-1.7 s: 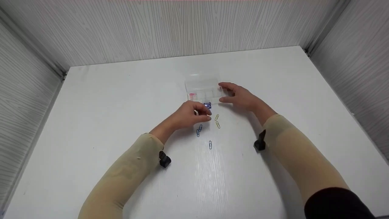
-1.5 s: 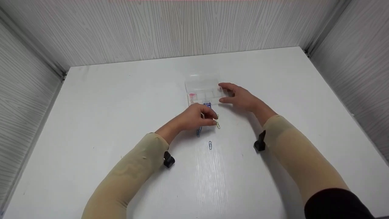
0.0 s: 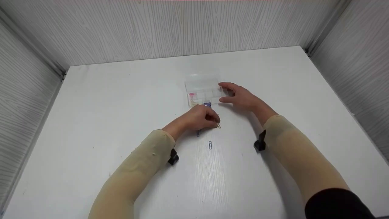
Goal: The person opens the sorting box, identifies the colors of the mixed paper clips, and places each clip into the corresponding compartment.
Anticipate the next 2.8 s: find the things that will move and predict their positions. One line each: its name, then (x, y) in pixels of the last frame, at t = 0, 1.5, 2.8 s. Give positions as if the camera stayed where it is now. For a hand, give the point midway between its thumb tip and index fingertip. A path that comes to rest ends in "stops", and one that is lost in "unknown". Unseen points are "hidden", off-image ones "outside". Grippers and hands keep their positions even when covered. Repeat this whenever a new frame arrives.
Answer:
yellow paper clip: (219, 125) (209, 99) (196, 101)
left hand: (215, 122) (204, 97) (194, 94)

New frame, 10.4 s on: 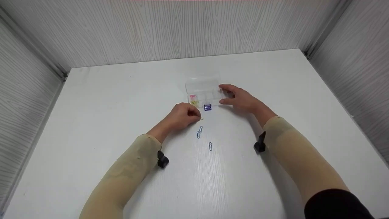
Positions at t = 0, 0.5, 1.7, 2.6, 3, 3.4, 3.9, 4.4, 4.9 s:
yellow paper clip: (201, 118) (200, 116) (197, 101) hidden hidden hidden hidden hidden hidden
left hand: (198, 115) (197, 111) (193, 95) (193, 102) (194, 110) (195, 124) (196, 131) stops

